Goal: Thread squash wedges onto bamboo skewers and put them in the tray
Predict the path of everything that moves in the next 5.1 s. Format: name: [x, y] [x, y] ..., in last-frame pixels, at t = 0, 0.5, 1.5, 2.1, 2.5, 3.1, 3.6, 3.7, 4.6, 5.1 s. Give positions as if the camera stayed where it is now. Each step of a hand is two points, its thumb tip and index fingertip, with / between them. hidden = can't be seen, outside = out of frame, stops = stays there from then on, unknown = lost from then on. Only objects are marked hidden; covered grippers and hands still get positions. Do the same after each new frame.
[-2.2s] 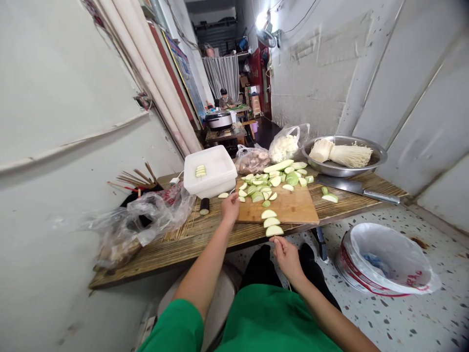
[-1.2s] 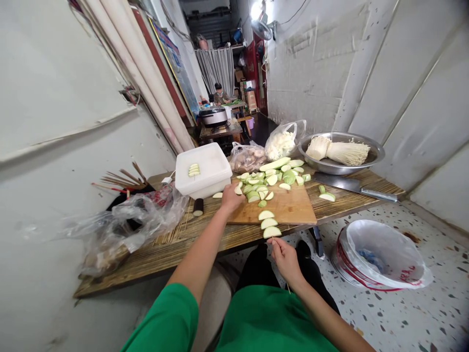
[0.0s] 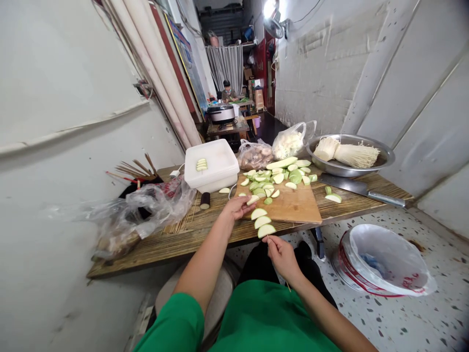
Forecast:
bamboo skewer with squash wedges: [262, 222] [262, 221] [262, 223] [262, 223] [263, 223] [263, 223] [266, 222] [266, 222] [272, 214] [274, 213]
squash wedge: [253, 199] [253, 200] [253, 202] [253, 202] [253, 202] [256, 203] [259, 204] [261, 205] [268, 196] [270, 194]
left hand: [251, 198]/[251, 197] [252, 198]/[251, 196] [252, 199]/[252, 197] [252, 198]/[252, 198] [253, 199]/[252, 198] [255, 200]/[254, 199] [259, 201]/[258, 199] [260, 202]/[259, 199] [262, 199]/[260, 192] [278, 215]/[278, 218]
right hand: [268, 239]/[262, 242] [268, 238]/[262, 241] [268, 240]/[262, 243] [268, 241]/[262, 243] [268, 241]/[262, 243] [269, 240]/[261, 240] [271, 240]/[263, 240] [271, 240]/[264, 240] [276, 233]/[269, 234] [277, 233]/[270, 237]

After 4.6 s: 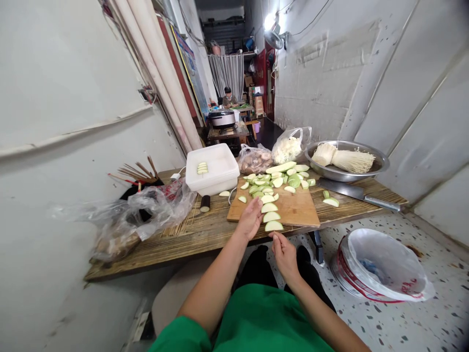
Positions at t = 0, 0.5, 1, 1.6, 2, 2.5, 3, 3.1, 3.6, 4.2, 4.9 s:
left hand: [261, 202]/[259, 195] [276, 218]/[277, 221] [278, 222]/[279, 226] [279, 223]/[280, 229] [271, 212]/[273, 216] [272, 213]/[273, 217] [273, 213]/[274, 218] [273, 212]/[274, 218] [266, 206]/[268, 210] [270, 207]/[270, 211] [268, 206]/[272, 211]
right hand: [275, 236]/[268, 236] [276, 235]/[268, 239] [276, 238]/[270, 243] [277, 238]/[271, 244] [275, 240]/[269, 244] [275, 241]/[269, 246] [274, 240]/[269, 246] [275, 239]/[268, 245] [272, 241]/[266, 245] [274, 242]/[269, 247] [277, 241]/[271, 245]

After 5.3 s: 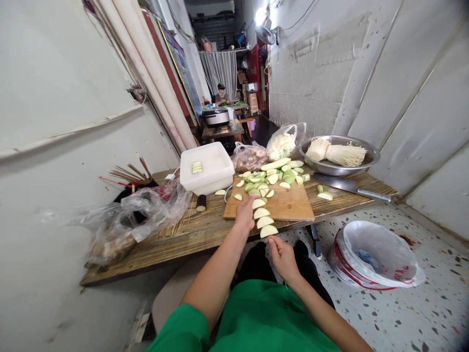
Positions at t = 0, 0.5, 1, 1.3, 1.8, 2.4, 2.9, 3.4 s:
bamboo skewer with squash wedges: [265, 222] [264, 222] [264, 222] [266, 215] [259, 206] [203, 161] [205, 157] [200, 159]
squash wedge: [258, 203] [259, 202] [261, 204] [261, 197] [253, 191] [191, 153] [201, 154] [197, 153]
left hand: [256, 193]/[259, 196] [259, 195]/[261, 198] [262, 197]/[263, 200] [256, 194]/[262, 191] [260, 208]/[264, 207] [211, 214]/[210, 209] [214, 219]/[216, 213] [215, 219]/[218, 215]
right hand: [270, 239]/[265, 245] [269, 240]/[264, 246] [269, 240]/[263, 246] [272, 235]/[266, 238] [267, 234]/[264, 233] [224, 179]/[226, 186] [211, 163]/[214, 162] [204, 156]/[209, 160]

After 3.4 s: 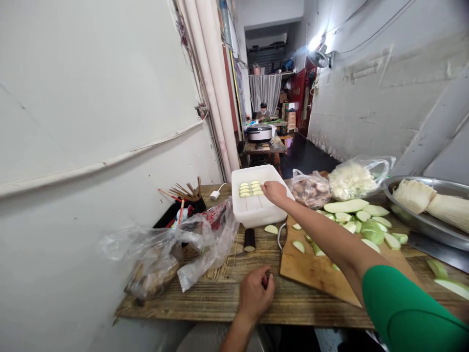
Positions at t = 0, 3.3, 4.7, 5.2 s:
left hand: [270, 277]/[272, 269] [268, 276]/[269, 267] [250, 276]/[248, 281] unknown
right hand: [261, 187]/[265, 191] [338, 346]/[341, 351] unknown

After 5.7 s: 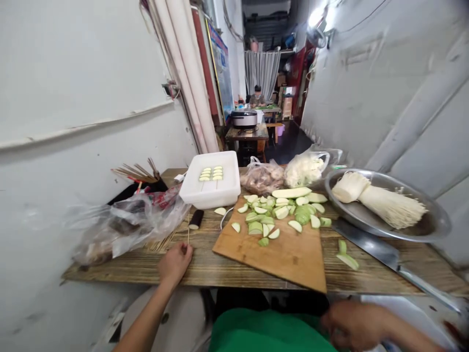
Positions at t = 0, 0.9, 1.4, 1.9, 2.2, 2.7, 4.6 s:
plastic bag of mushrooms: [262, 177] [227, 158] [197, 142] [151, 204] [145, 206] [152, 201] [108, 208]
plastic bag of cauliflower: [305, 169] [305, 169] [305, 169] [305, 169] [305, 169] [303, 172] [226, 159]
left hand: [191, 244]/[189, 251] [182, 242]/[181, 230] [161, 217]/[144, 206] [161, 224]/[159, 229] [147, 217]/[142, 222] [189, 210]/[178, 198] [139, 219]/[157, 203]

